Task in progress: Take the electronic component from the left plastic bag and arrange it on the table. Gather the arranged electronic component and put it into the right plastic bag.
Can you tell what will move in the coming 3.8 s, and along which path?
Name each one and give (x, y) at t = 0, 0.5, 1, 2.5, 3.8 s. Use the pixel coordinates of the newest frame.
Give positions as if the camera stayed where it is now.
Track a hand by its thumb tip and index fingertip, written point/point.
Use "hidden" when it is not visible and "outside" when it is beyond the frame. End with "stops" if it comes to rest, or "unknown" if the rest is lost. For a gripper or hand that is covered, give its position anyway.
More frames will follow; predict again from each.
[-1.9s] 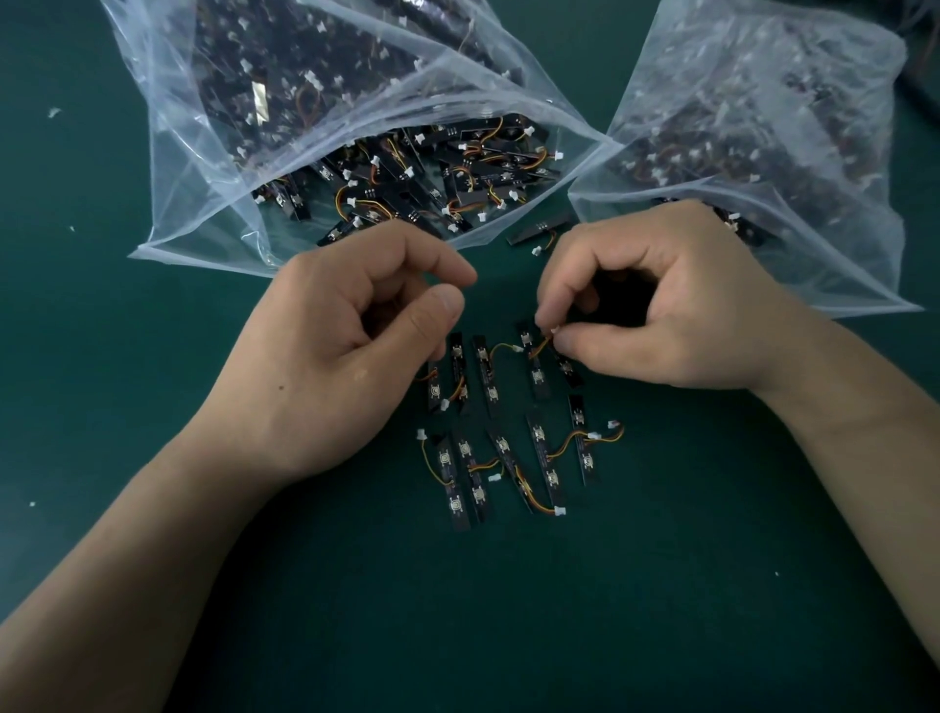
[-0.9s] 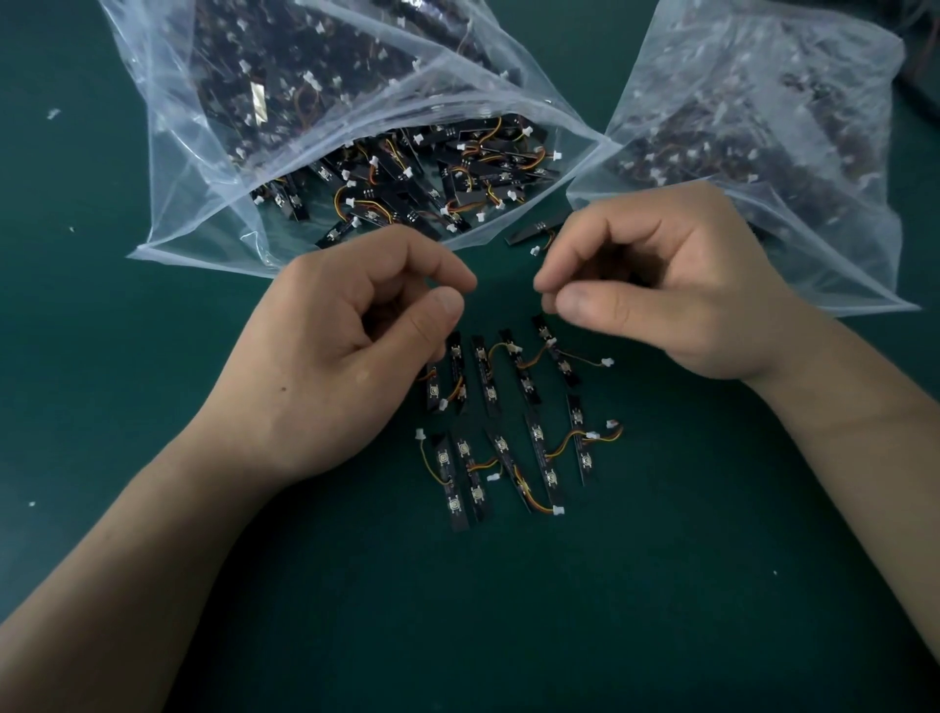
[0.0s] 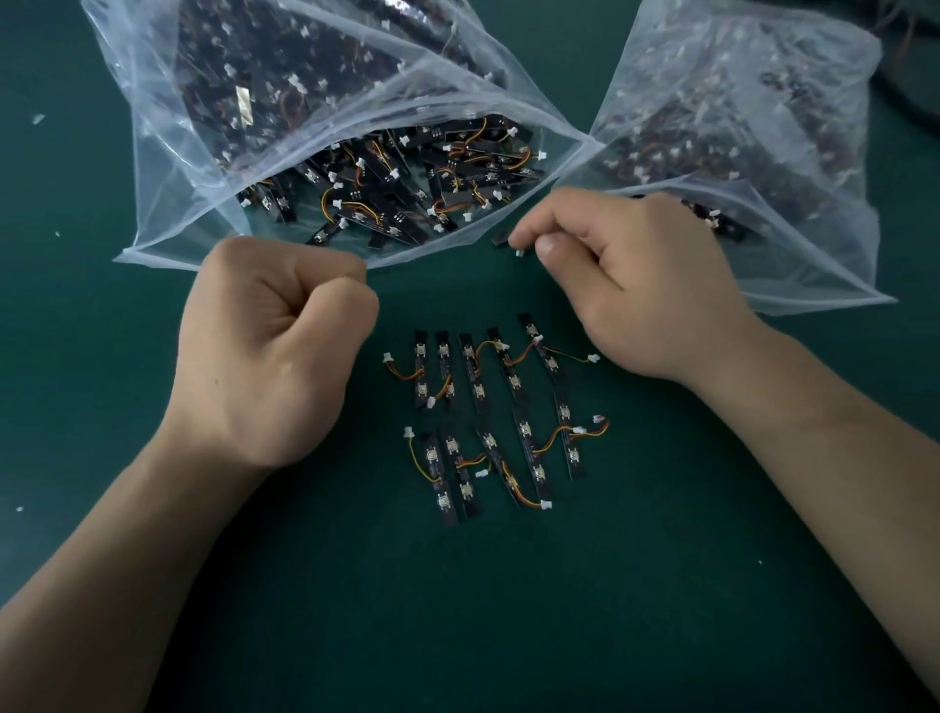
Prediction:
bunch of black wired circuit strips: (493, 415) (493, 415) (493, 415) (504, 436) (529, 444)
left hand: (354, 300)/(304, 332) (366, 304)/(305, 346) (374, 310)/(317, 349) (442, 314)/(462, 357) (467, 467)/(472, 431)
right hand: (547, 232)/(512, 241) (545, 259)/(590, 269) (560, 243)/(600, 259) (488, 336)/(486, 324) (481, 526)/(521, 401)

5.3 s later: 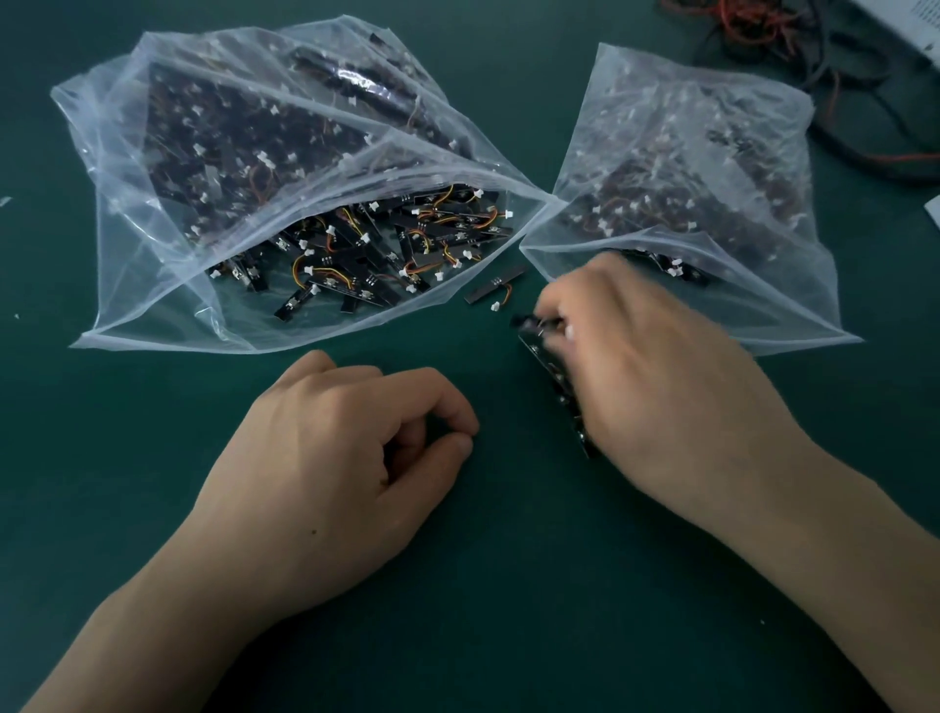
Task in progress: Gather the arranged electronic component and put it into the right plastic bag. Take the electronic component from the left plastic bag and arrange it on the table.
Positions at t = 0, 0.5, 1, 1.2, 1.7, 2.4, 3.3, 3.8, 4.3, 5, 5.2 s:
bunch of black wired circuit strips: (555, 368) (634, 268) (643, 258) (600, 271) (597, 263) hidden hidden hidden hidden hidden hidden
black circuit strip with orange wire: (495, 285) (495, 285) (495, 285) (495, 285) (495, 285) (495, 285) (511, 300) (506, 347) stops
black circuit strip with orange wire: hidden hidden hidden hidden hidden hidden hidden hidden (404, 324) (411, 327) (419, 340)
left hand: (458, 442)/(458, 443) (459, 444)/(455, 447) (460, 441)/(456, 445) (459, 441)/(458, 444) (460, 439)/(460, 441) (459, 444)/(461, 441) (382, 369)/(395, 325) (387, 372)/(373, 300) (389, 375)/(393, 322) (382, 355)/(407, 310) (382, 362)/(407, 324)
right hand: (560, 340)/(562, 327) (530, 329)/(612, 315) (565, 311)/(594, 321) (620, 271)/(639, 282) (617, 288)/(617, 274) (607, 286)/(606, 269) (515, 347)/(502, 316) (516, 353)/(510, 337) (515, 356)/(522, 350) stops

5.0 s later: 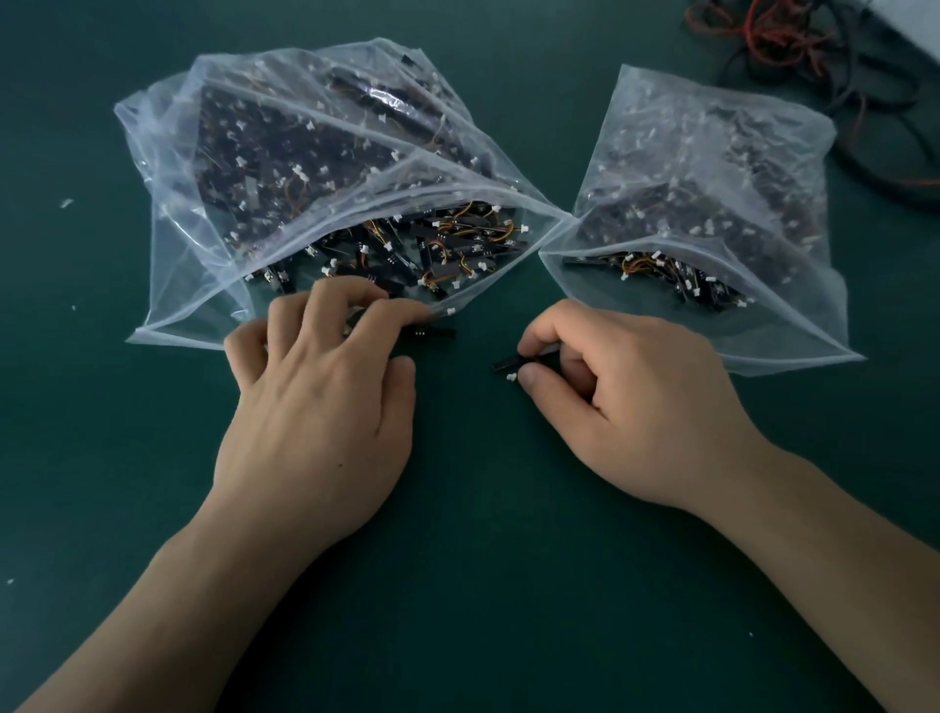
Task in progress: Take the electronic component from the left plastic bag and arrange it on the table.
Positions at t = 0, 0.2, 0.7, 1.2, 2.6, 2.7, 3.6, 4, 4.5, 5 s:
black circuit strip with orange wire: (521, 360) (520, 360) (529, 357) (518, 368) hidden hidden (534, 366) (525, 369) (547, 394) (530, 382)
black circuit strip with orange wire: (426, 332) (434, 345) (483, 375) (480, 380) (486, 378) (480, 380) (477, 419) stops
black circuit strip with orange wire: hidden hidden (441, 398) (442, 402) (434, 398) (434, 397) (420, 400) stops
left hand: (398, 358)/(424, 316) (397, 364)/(422, 329) (412, 382)/(448, 354) (427, 395)/(455, 353) (440, 406)/(444, 346) (427, 401)/(442, 343) (421, 398)/(442, 356) (414, 391)/(437, 355) (415, 388)/(441, 352) (422, 424)/(451, 354)
right hand: (525, 369)/(531, 360) (524, 369)/(528, 359) (521, 370)/(524, 353) (508, 379)/(480, 351) (515, 364)/(523, 380) (504, 378)/(514, 387) (537, 372)/(510, 334) (538, 380)/(498, 340) (573, 390)/(541, 398) (518, 422)/(501, 333)

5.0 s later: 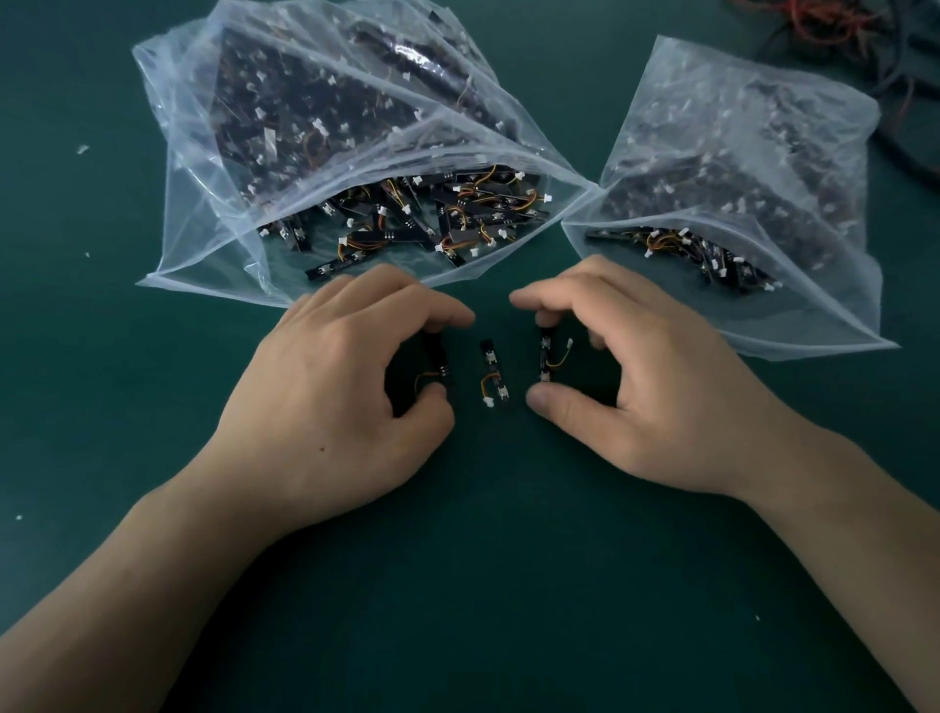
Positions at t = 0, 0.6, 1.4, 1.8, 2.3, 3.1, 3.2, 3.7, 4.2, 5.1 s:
black circuit strip with orange wire: (546, 353) (539, 353) (535, 347) (536, 344) (534, 353) (530, 369) stops
black circuit strip with orange wire: hidden hidden hidden hidden (506, 380) (475, 374) (485, 388) (588, 297) (580, 312) (568, 335)
black circuit strip with orange wire: hidden hidden hidden hidden hidden (422, 300) (425, 307) (390, 324) (373, 336) (376, 374)
left hand: (435, 388)/(468, 320) (449, 371)/(466, 316) (387, 308)/(380, 250) (391, 316)/(411, 246) (458, 364)/(500, 345) (389, 317)/(436, 245) (388, 324)/(444, 255) (367, 334)/(407, 313) (363, 342)/(384, 325) (336, 346)/(367, 326)
right hand: (532, 392)/(519, 302) (536, 397)/(516, 313) (535, 379)/(515, 319) (536, 370)/(518, 309) (540, 334)/(531, 306) (506, 400)/(521, 375) (508, 393)/(521, 375) (598, 303)/(621, 320) (595, 377)/(612, 373) (603, 356)/(577, 307)

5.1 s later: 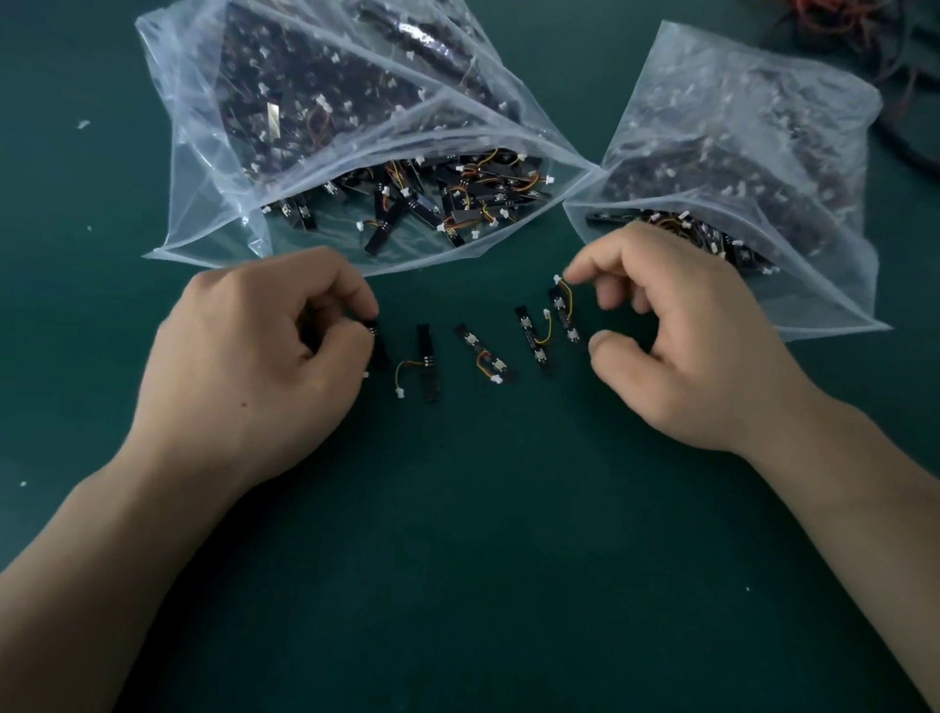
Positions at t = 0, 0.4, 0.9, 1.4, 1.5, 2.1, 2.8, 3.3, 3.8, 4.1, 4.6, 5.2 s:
black circuit strip with orange wire: (427, 362) (427, 362) (427, 362) (433, 349) (435, 350) (442, 371) (450, 352) (457, 346) (444, 346) stops
black circuit strip with orange wire: (566, 315) (569, 327) (563, 339) (550, 336) (550, 336) (550, 335) (536, 337) stops
black circuit strip with orange wire: (376, 344) (367, 332) (381, 336) (393, 357) stops
left hand: (336, 319)/(367, 301) (349, 333)/(371, 317) (372, 346)/(391, 331) (439, 366)/(428, 302) (444, 374)/(432, 311) (452, 406)/(433, 387) (475, 385)/(449, 321) (507, 382)/(447, 304) (476, 366)/(434, 311) (513, 377)/(450, 311) (478, 376)/(461, 316) (481, 371)/(470, 308)
right hand: (600, 335)/(575, 287) (592, 346)/(553, 295) (582, 360)/(543, 306) (578, 360)/(533, 307) (576, 360)/(531, 308) (574, 355)/(533, 305) (554, 359)/(530, 312) (533, 363)/(520, 304) (523, 367)/(521, 307) (524, 368)/(521, 309) (529, 367)/(522, 309) (535, 367)/(522, 306)

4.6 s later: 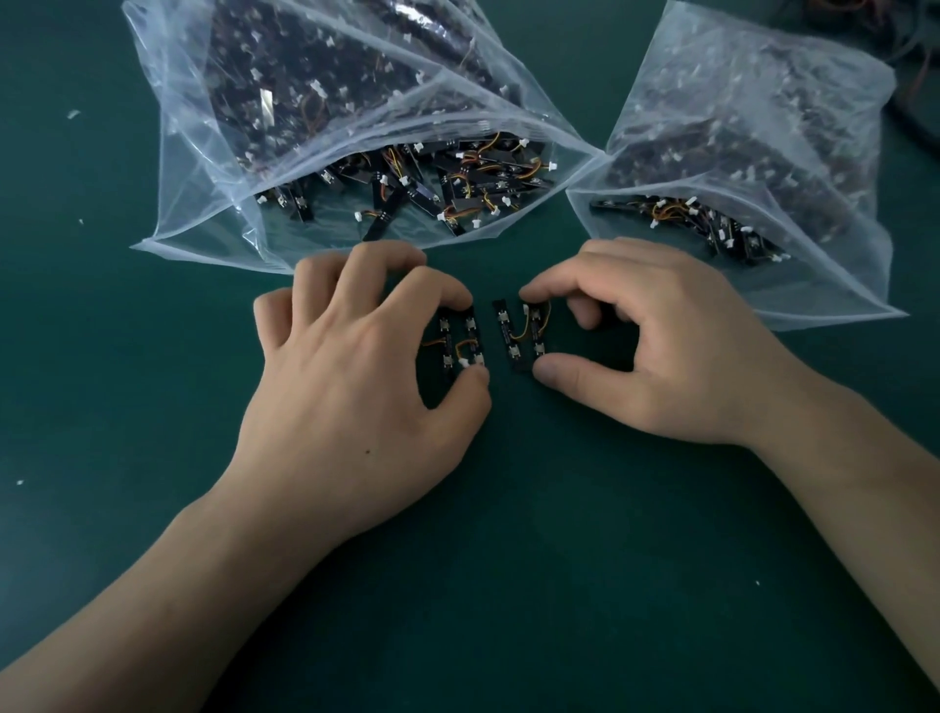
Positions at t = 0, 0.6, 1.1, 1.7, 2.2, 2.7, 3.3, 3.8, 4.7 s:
black circuit strip with orange wire: (393, 351) (393, 351) (393, 351) (386, 342) (372, 323) (430, 383) (386, 376) (386, 356) (396, 343)
left hand: (481, 370)/(463, 308) (484, 365)/(472, 300) (410, 350)/(418, 272) (405, 372)/(413, 279) (329, 267)/(370, 287) (399, 338)/(372, 298) (423, 392)/(382, 334) (401, 365)/(356, 341) (401, 368)/(376, 329)
right hand: (533, 359)/(526, 301) (539, 360)/(526, 297) (539, 363)/(525, 294) (539, 363)/(529, 298) (543, 359)/(528, 298) (539, 359)/(528, 295) (540, 359)/(528, 292) (539, 359)/(528, 291) (449, 386)/(447, 308)

